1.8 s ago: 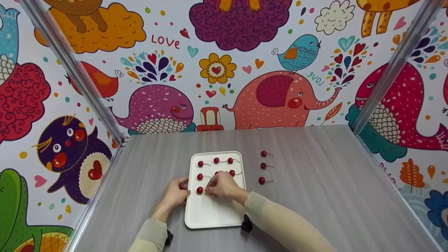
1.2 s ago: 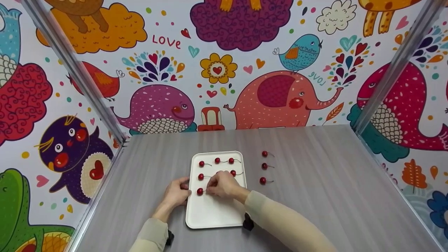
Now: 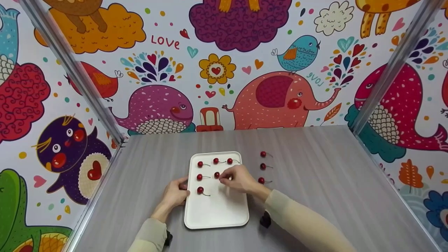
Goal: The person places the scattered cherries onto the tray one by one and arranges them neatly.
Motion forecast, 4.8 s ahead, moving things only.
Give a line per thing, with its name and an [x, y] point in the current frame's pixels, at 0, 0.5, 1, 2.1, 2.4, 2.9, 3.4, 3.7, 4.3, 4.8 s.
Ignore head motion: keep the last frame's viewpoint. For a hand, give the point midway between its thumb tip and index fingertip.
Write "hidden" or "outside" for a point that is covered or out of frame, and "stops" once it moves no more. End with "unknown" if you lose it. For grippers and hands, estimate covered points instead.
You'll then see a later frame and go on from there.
red cherry: [261, 181] [261, 181] [261, 181] [259, 181] [261, 179] [266, 181] [263, 175] [253, 177] [229, 186] [219, 191]
right hand: [220, 184] [246, 175] [267, 177] [263, 185] [265, 184] [272, 181] [270, 181] [260, 183] [236, 191] [226, 195]

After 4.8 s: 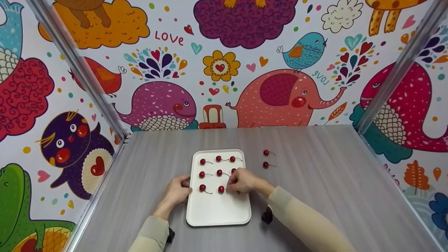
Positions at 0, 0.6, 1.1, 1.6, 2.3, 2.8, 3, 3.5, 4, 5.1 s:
right hand: [229, 193] [226, 193] [226, 194] [226, 194] [225, 192] [225, 192] [226, 191] [237, 185] [267, 173] [269, 168]

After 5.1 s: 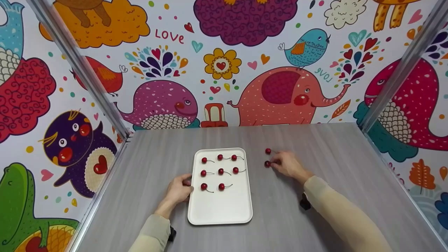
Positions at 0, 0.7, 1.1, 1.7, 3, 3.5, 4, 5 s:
dark red cherry: [267, 164] [266, 164] [258, 169] [246, 179] [237, 183] stops
right hand: [271, 167] [270, 169] [262, 172] [249, 184] [242, 187] [241, 188] [243, 183] [272, 162]

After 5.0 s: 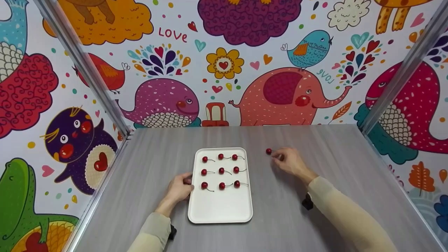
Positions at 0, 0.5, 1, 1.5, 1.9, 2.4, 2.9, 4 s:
red cherry: [269, 151] [269, 151] [268, 151] [267, 151] [263, 154] [252, 168] [241, 185] [238, 198]
right hand: [273, 162] [274, 156] [272, 154] [271, 155] [267, 160] [255, 173] [246, 188] [242, 201]

